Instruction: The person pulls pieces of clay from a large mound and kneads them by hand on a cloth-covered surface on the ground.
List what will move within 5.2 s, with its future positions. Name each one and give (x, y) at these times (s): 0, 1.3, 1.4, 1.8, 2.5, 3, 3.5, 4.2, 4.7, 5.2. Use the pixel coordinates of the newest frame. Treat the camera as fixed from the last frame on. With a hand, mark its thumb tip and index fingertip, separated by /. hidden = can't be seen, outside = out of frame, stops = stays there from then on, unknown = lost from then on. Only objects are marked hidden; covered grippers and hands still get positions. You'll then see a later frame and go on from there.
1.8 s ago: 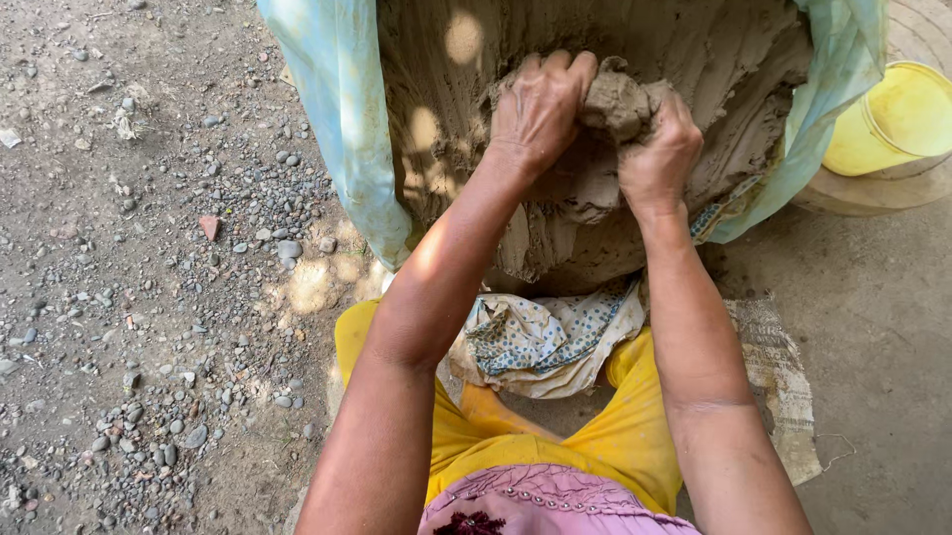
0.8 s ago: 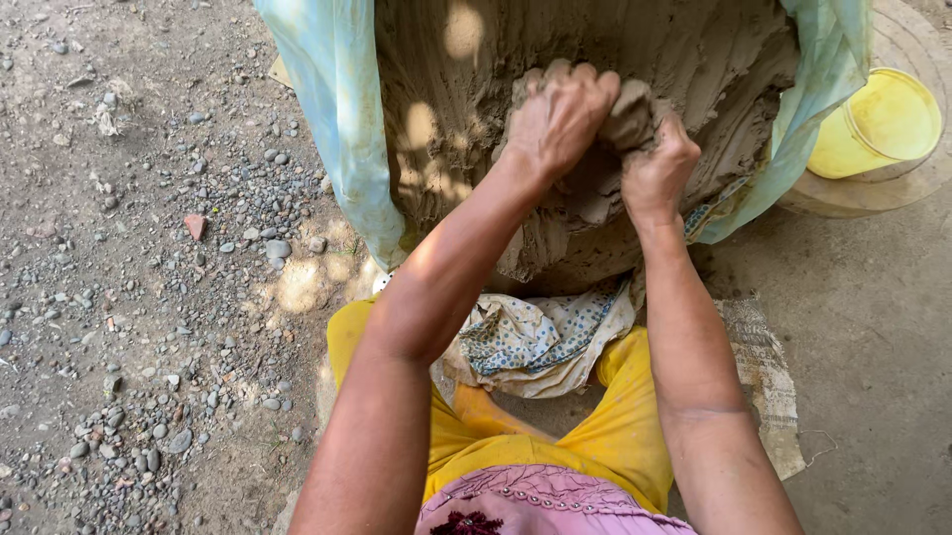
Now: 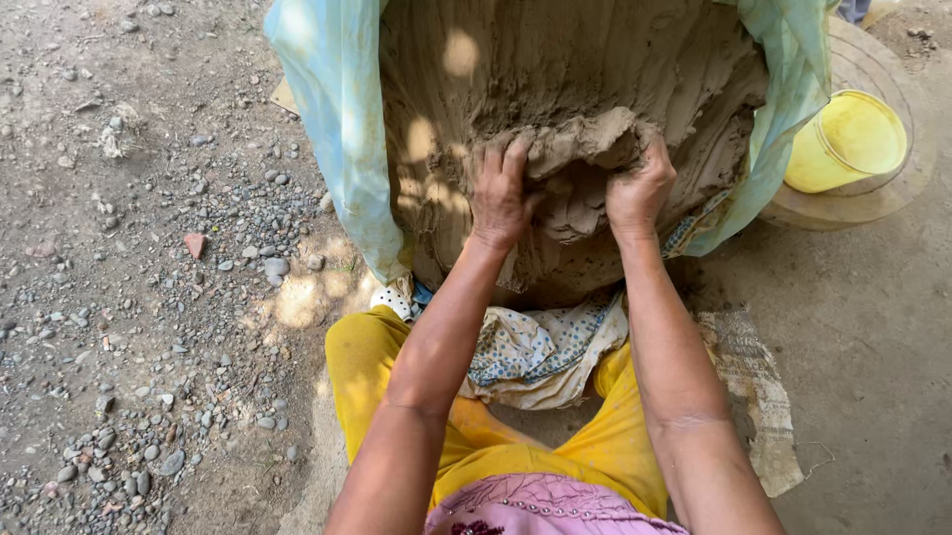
lump of brown clay: (577, 149) (581, 185) (581, 185) (577, 192) (594, 179) (589, 180) (602, 135) (588, 169) (601, 144) (589, 194)
left hand: (557, 195)/(528, 136) (557, 189)/(524, 111) (574, 206)/(542, 91) (534, 215)/(552, 153) (581, 233)/(553, 141) (556, 188)/(581, 129) (561, 168)/(564, 113) (553, 162)/(579, 127) (563, 163)/(579, 98) (559, 195)/(604, 158)
right hand: (636, 160)/(638, 119) (621, 265)/(623, 256) (625, 239)/(644, 219) (563, 227)/(610, 191) (574, 230)/(640, 167) (590, 202)/(654, 173) (606, 172)/(654, 128) (591, 189)/(639, 155) (608, 187)/(654, 127) (597, 219)/(630, 186)

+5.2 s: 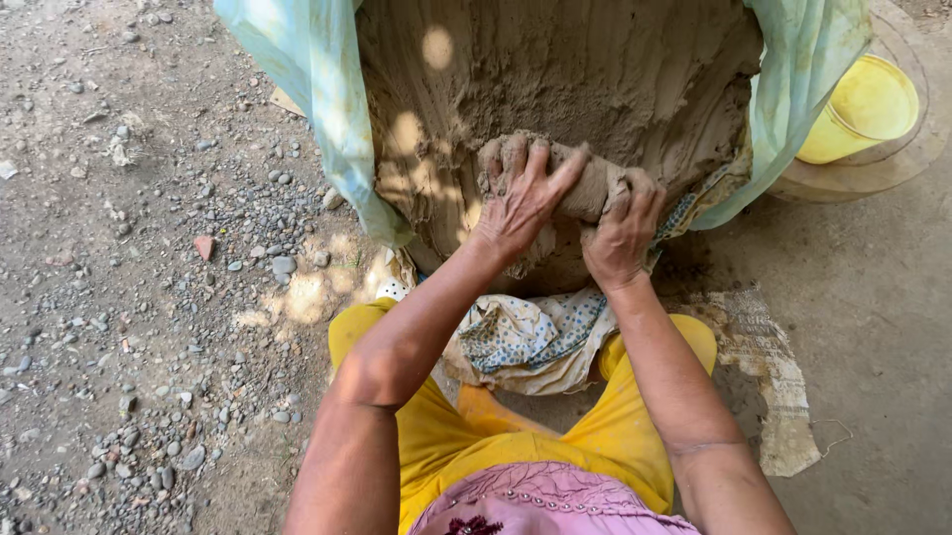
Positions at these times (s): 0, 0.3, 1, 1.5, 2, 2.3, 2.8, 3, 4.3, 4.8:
lump of brown clay: (577, 181) (586, 131) (577, 187) (593, 119) (556, 165) (564, 185) (576, 133) (572, 155) (568, 136) (557, 181)
left hand: (548, 184)/(590, 144) (547, 116)/(557, 103) (548, 202)/(572, 149) (553, 99)/(559, 100) (573, 181)/(581, 141) (543, 186)/(587, 163) (571, 130)/(585, 105) (605, 237)/(578, 167) (581, 200)/(604, 148) (550, 244)/(520, 137)
right hand: (590, 206)/(619, 171) (622, 144)/(631, 115) (577, 221)/(628, 181) (630, 127)/(629, 113) (564, 224)/(601, 188) (580, 217)/(599, 173) (621, 136)/(625, 115) (631, 148)/(621, 121) (573, 221)/(593, 179) (549, 243)/(612, 155)

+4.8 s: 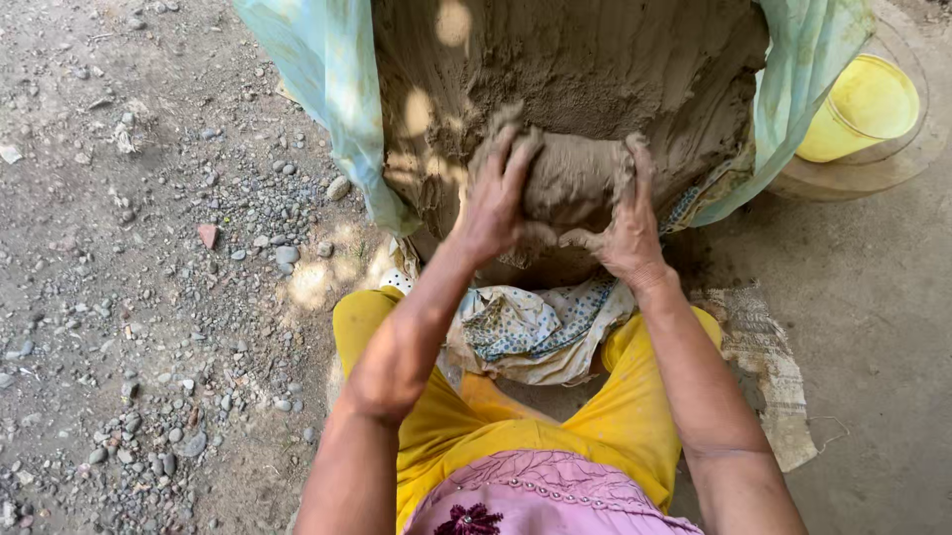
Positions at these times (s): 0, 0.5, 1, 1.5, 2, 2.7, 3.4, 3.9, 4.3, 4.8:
lump of brown clay: (568, 178) (570, 144) (562, 176) (565, 154) (587, 104) (586, 101) (586, 102) (588, 108) (557, 173) (569, 144)
left hand: (558, 242)/(532, 135) (522, 132)/(531, 102) (549, 237)/(521, 146) (519, 158)/(536, 118) (523, 102)/(544, 75) (539, 97)/(542, 78) (531, 100)/(545, 80) (572, 107)/(545, 92) (554, 233)/(516, 140) (519, 139)/(534, 107)
right hand: (557, 241)/(622, 155) (604, 138)/(627, 101) (562, 233)/(613, 151) (576, 183)/(620, 128) (605, 114)/(624, 79) (549, 194)/(571, 169) (635, 224)/(646, 218) (740, 256)/(744, 243) (566, 214)/(598, 113) (608, 163)/(632, 118)

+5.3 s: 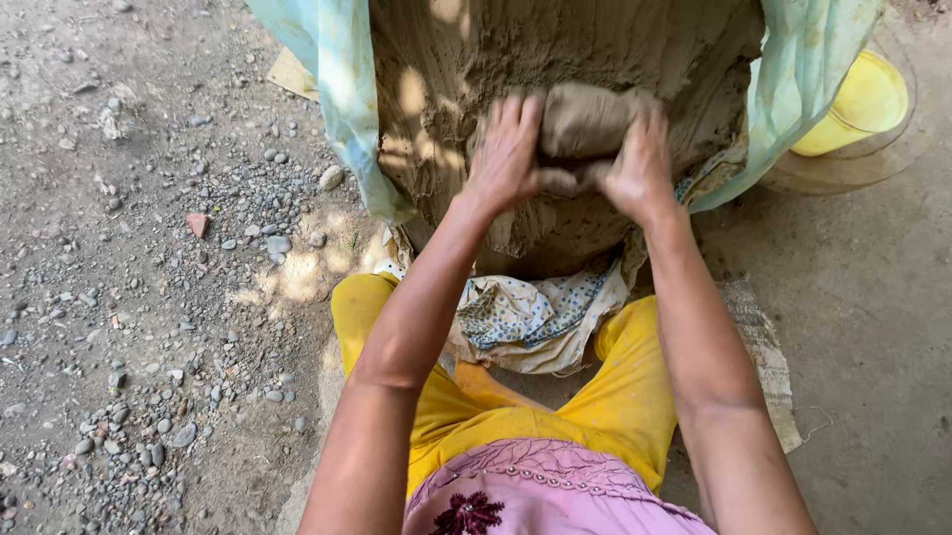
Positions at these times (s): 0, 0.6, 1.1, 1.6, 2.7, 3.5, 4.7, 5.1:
lump of brown clay: (580, 122) (574, 152) (589, 111) (595, 112) (594, 114) (572, 182) (572, 171) (587, 112)
left hand: (553, 173)/(535, 99) (529, 144)/(550, 108) (519, 108)/(543, 93) (581, 101)/(555, 92) (572, 98)/(557, 91) (552, 198)/(560, 141) (538, 172)/(561, 151) (541, 94)/(558, 85)
right hand: (605, 153)/(631, 83) (609, 176)/(626, 139) (607, 138)/(647, 74) (569, 167)/(568, 149) (768, 242)/(776, 235) (582, 215)/(601, 170) (596, 188)/(597, 160) (636, 125)/(623, 95)

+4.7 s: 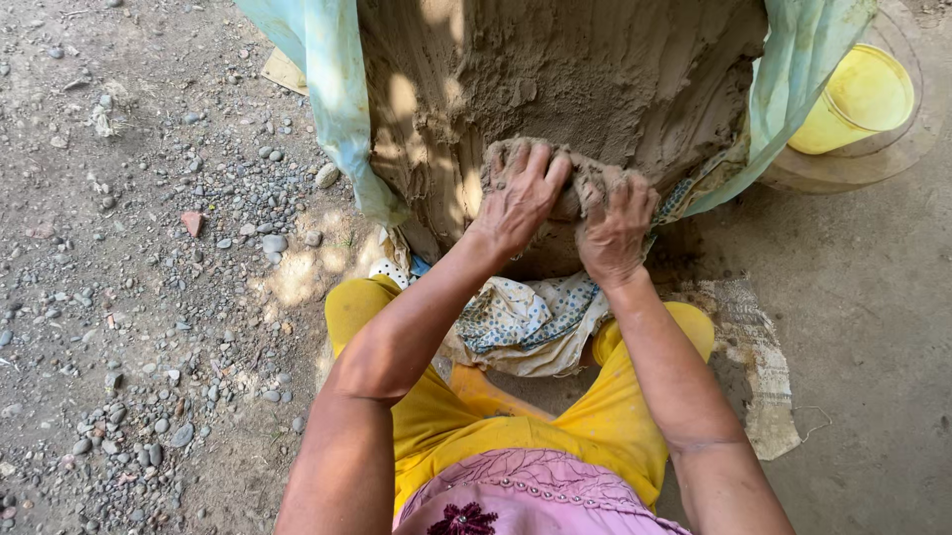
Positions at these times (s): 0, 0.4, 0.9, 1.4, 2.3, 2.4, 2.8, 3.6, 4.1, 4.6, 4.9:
lump of brown clay: (573, 181) (588, 120) (582, 186) (603, 154) (546, 130) (549, 135) (564, 142) (561, 138) (551, 202) (565, 148) (577, 118)
left hand: (538, 183)/(561, 162) (541, 103)/(558, 93) (577, 193)/(600, 155) (572, 117)/(580, 113) (497, 191)/(500, 163) (462, 203)/(484, 184) (560, 118)/(477, 48) (516, 149)/(524, 108) (560, 229)/(533, 144) (531, 141)/(548, 115) (525, 122)/(540, 100)
right hand: (597, 199)/(598, 171) (638, 134)/(625, 104) (610, 241)/(639, 210) (623, 177)/(636, 153) (522, 128)/(519, 115) (522, 168)/(510, 138) (610, 128)/(646, 70) (598, 137)/(610, 121) (557, 250)/(612, 173) (610, 169)/(615, 132) (601, 125)/(618, 110)

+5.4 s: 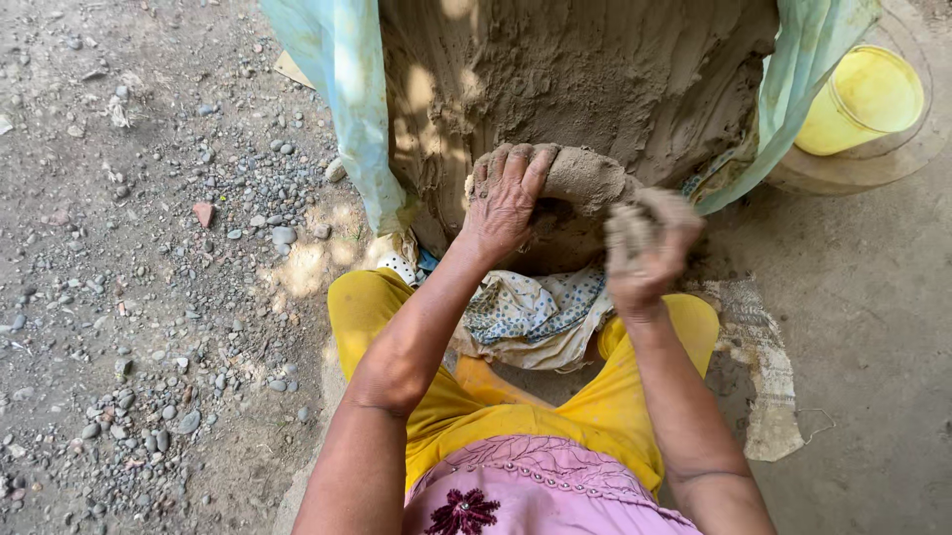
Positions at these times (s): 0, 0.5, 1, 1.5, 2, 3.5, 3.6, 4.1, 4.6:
lump of brown clay: (565, 175) (565, 174) (568, 179) (577, 180) (585, 150) (585, 154) (578, 169) (584, 106) (582, 99)
left hand: (547, 216)/(547, 147) (542, 211)/(545, 146) (545, 217)/(546, 148) (587, 201)/(579, 142) (556, 143)/(571, 128) (577, 174)/(552, 100) (575, 211)/(558, 137) (542, 122)/(540, 91) (549, 123)/(536, 91)
right hand: (608, 218)/(621, 200) (573, 204)/(571, 191) (764, 270)/(764, 259) (675, 236)/(698, 202) (611, 171)/(618, 140) (600, 206)/(630, 111) (597, 210)/(626, 130) (614, 116)/(620, 89) (592, 167)/(658, 128)

